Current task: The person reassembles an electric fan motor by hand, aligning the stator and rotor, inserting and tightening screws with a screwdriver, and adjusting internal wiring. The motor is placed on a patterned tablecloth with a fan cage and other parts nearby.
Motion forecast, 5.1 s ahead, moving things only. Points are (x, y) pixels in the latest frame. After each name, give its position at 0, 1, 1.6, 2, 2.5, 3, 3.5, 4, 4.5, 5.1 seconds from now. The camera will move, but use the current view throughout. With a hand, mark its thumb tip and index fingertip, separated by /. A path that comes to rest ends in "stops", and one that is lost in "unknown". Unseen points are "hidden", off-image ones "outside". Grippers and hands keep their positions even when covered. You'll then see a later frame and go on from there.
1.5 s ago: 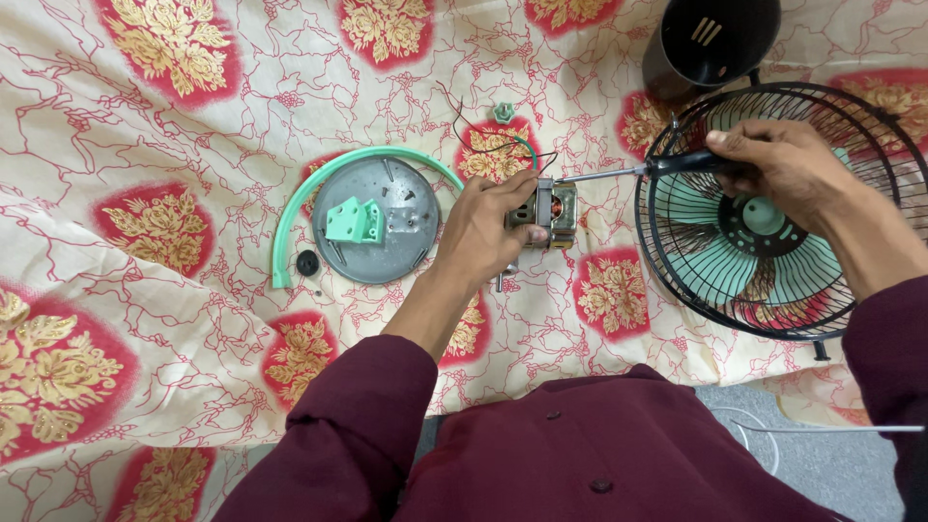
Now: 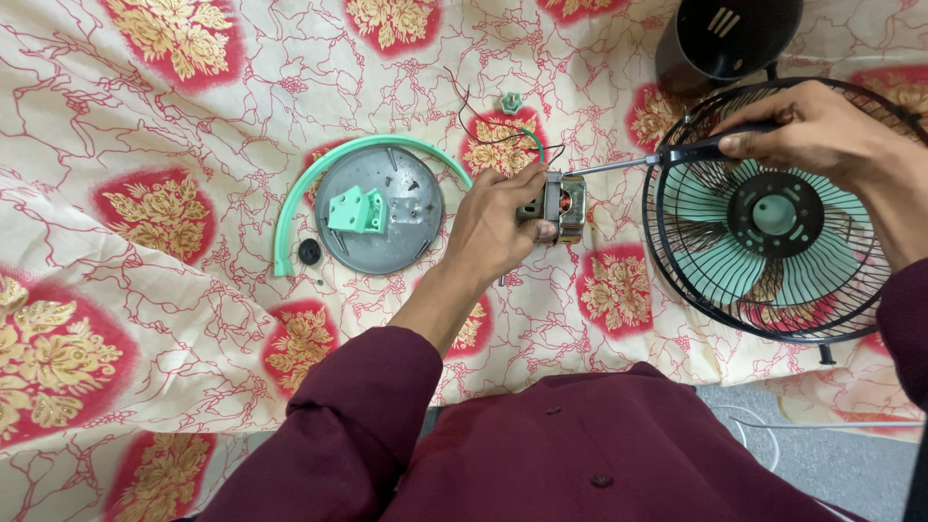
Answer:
black-handled screwdriver: (670, 157) (669, 154) (666, 170) (683, 182) (667, 191) (669, 229) (667, 240) (663, 241) (677, 250) (656, 245)
metal fan motor with wires: (552, 207) (552, 208) (551, 210) (551, 206) (542, 213) (530, 214) (535, 199) (544, 200) (561, 208) (556, 210)
left hand: (549, 238)/(545, 176) (548, 238)/(544, 177) (551, 239)/(544, 179) (547, 232)/(539, 172) (533, 239)/(511, 171) (541, 256)/(515, 245) (549, 231)/(526, 219) (545, 234)/(531, 208) (537, 238)/(560, 196) (541, 244)/(554, 201)
right hand: (724, 151)/(719, 136) (718, 164)/(705, 140) (714, 171)/(703, 164) (723, 199)/(709, 193) (690, 246)/(678, 232) (693, 270)/(699, 238) (699, 277)/(703, 241) (706, 274)/(707, 239) (719, 282)/(718, 245) (693, 268)/(687, 242)

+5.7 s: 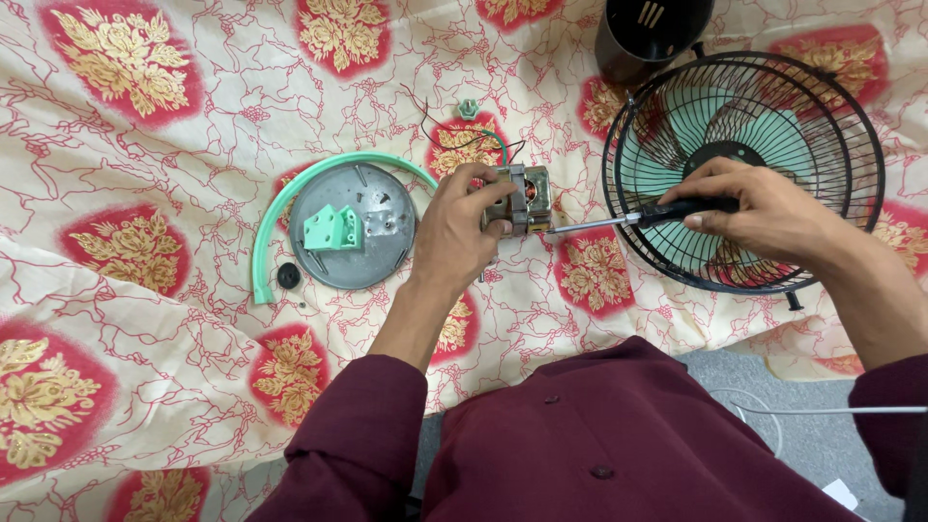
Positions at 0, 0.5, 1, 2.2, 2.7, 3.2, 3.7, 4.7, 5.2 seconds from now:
black-handled screwdriver: (642, 216) (650, 214) (646, 199) (654, 211) (640, 206) (625, 214) stops
left hand: (505, 232)/(512, 190) (508, 229)/(515, 187) (503, 229)/(509, 196) (533, 223)/(507, 184) (528, 224)/(505, 184) stops
right hand: (678, 224)/(664, 209) (691, 224)/(675, 205) (682, 220)/(666, 197) (683, 229)/(674, 205) (669, 223)/(662, 196) (653, 228)/(645, 202) (650, 224)/(642, 199) (648, 224)/(642, 201) (655, 233)/(668, 200)

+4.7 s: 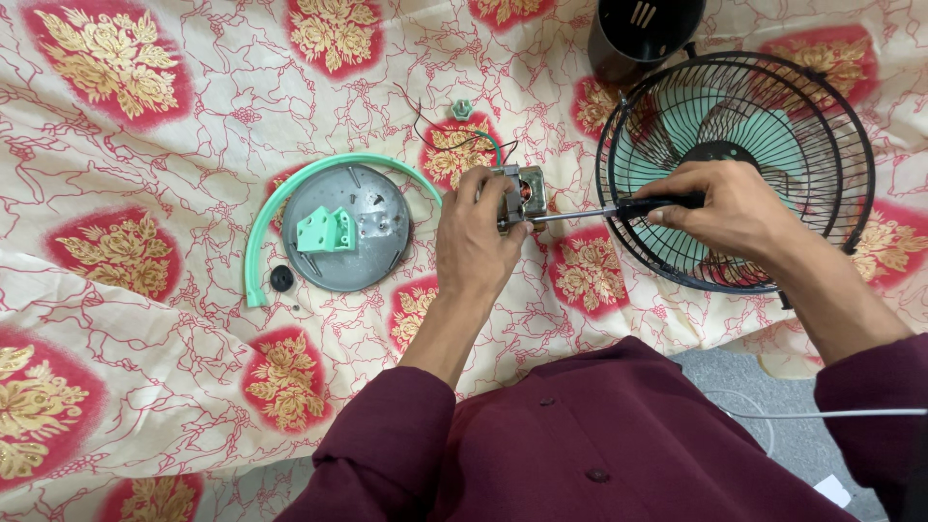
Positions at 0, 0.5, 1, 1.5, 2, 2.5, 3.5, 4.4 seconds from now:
black-handled screwdriver: (619, 209) (617, 214) (624, 210) (622, 216) (624, 213) (629, 217) (631, 217) (631, 224)
left hand: (527, 232)/(509, 187) (526, 231)/(515, 193) (501, 228)/(501, 181) stops
right hand: (645, 222)/(638, 200) (651, 231)/(663, 198) (661, 231)/(663, 188) (672, 204)/(667, 196) (673, 210)/(669, 203) (675, 233)/(681, 208) (673, 245)/(677, 211) (672, 239)/(676, 218)

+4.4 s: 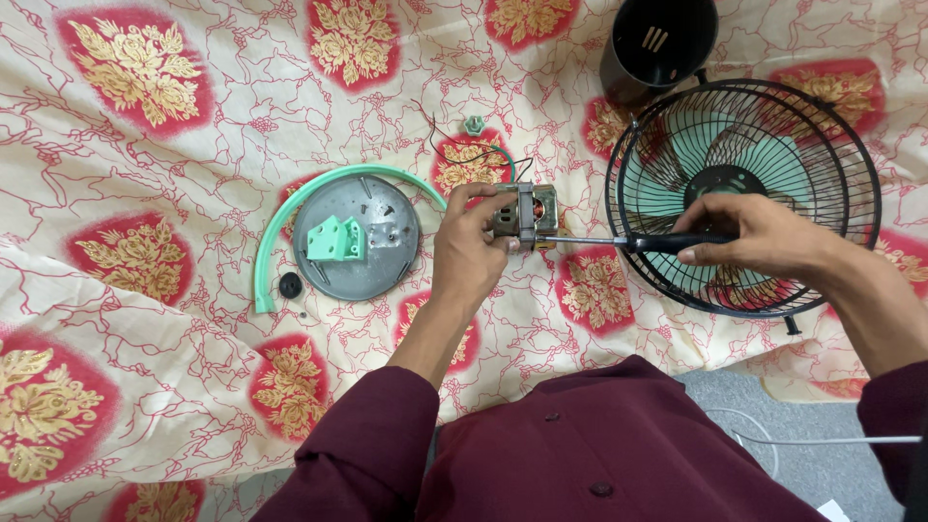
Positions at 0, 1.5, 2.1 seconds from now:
right hand: (679, 259)/(683, 238) (667, 232)/(664, 225) (673, 245)/(674, 233)

